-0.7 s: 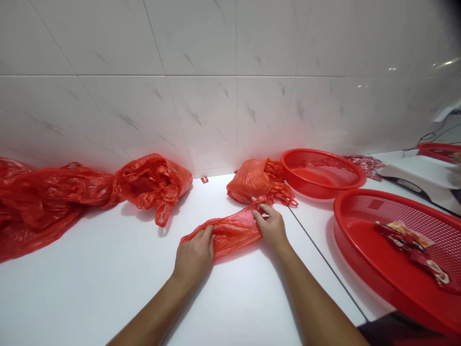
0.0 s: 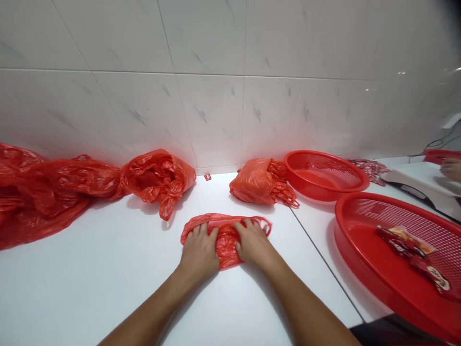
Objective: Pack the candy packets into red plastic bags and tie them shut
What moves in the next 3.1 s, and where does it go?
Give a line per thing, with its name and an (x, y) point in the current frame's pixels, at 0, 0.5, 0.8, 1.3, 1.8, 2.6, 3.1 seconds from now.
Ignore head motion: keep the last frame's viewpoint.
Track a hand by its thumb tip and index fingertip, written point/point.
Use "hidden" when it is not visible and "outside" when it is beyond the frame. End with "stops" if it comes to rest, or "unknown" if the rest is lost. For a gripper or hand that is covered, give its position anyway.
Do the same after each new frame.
red plastic bag: (227, 240) (234, 233) (236, 237) (234, 235) (238, 239) (236, 243) (236, 242)
left hand: (210, 250)/(219, 233) (187, 231)/(196, 228) (224, 240)/(233, 232) (217, 235)/(222, 232) (208, 235)/(210, 225) (201, 218)/(204, 222) (227, 252)/(237, 250)
right hand: (238, 242)/(232, 229) (247, 257)/(243, 217) (244, 260)/(242, 223) (232, 250)/(231, 219) (234, 256)/(234, 218) (235, 265)/(231, 223) (232, 265)/(226, 228)

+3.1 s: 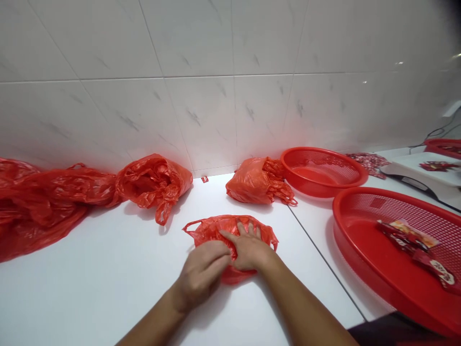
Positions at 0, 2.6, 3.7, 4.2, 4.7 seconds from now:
red plastic bag: (232, 245) (241, 257) (237, 238) stops
right hand: (230, 268)/(222, 230) (229, 233)/(226, 229) unknown

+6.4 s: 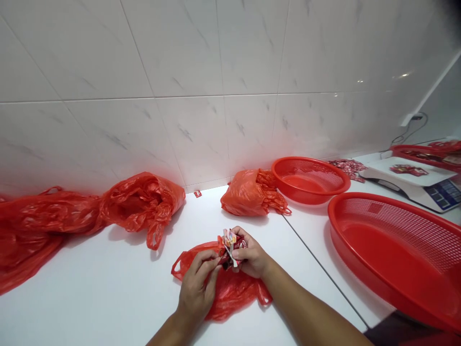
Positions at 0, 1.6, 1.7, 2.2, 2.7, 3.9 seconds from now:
red plastic bag: (225, 286) (225, 286) (225, 286) (221, 276) (223, 280) (220, 282)
bunch of candy packets: (230, 249) (229, 256) (227, 256) (229, 254) (225, 260) (224, 259)
left hand: (215, 266)/(223, 264) (229, 283)/(221, 267) (227, 278)/(222, 277) (206, 264)/(211, 266) (214, 262)/(214, 257) (210, 262)/(215, 257)
right hand: (232, 257)/(232, 240) (227, 259)/(233, 243) (223, 262)/(228, 248) (250, 219)/(251, 222) (228, 245)/(222, 245) (234, 242)/(230, 234)

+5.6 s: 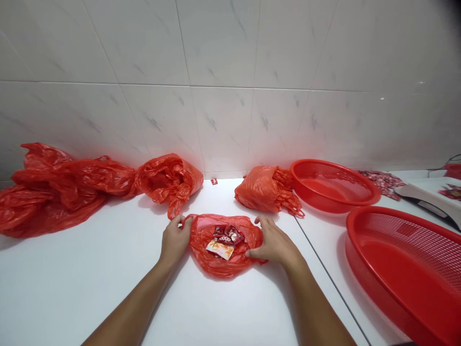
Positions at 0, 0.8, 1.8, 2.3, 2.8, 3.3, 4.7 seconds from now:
left hand: (193, 219)/(191, 227) (165, 218)/(174, 207) (220, 236)/(220, 233) (204, 229)/(207, 220) (217, 252)/(223, 225) (206, 242)/(217, 222) (211, 221)/(208, 240)
right hand: (249, 252)/(256, 227) (270, 227)/(260, 215) unknown

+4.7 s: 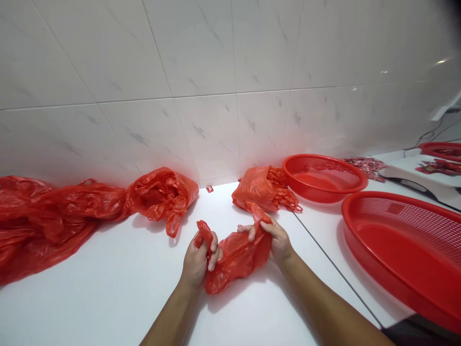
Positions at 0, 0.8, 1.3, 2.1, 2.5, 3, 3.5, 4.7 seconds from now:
red plastic bag: (236, 258) (232, 276) (234, 268) (238, 270) (240, 265) (231, 269) (224, 269) (229, 260)
left hand: (213, 232)/(212, 252) (215, 247)/(216, 256) (229, 254)/(234, 241) (232, 253)/(237, 247) (227, 255)/(241, 259) (223, 241)/(230, 238) (211, 234)/(211, 246) (236, 280)/(224, 231)
right hand: (260, 222)/(254, 232) (240, 227)/(236, 243) (232, 235)/(232, 241) (238, 230)/(233, 251) (231, 247)/(229, 251) (236, 251)/(229, 255) (235, 256)/(221, 251) (233, 252)/(227, 231)

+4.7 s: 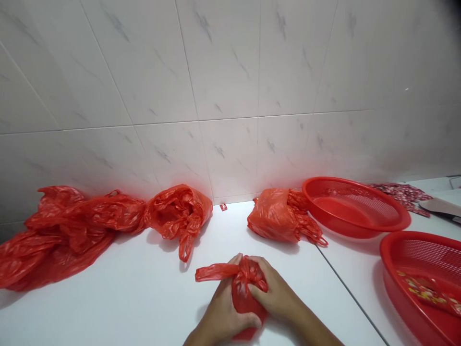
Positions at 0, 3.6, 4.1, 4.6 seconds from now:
right hand: (252, 289)/(246, 261) (259, 262)/(252, 277) (255, 262)/(253, 279) (261, 254)/(260, 267)

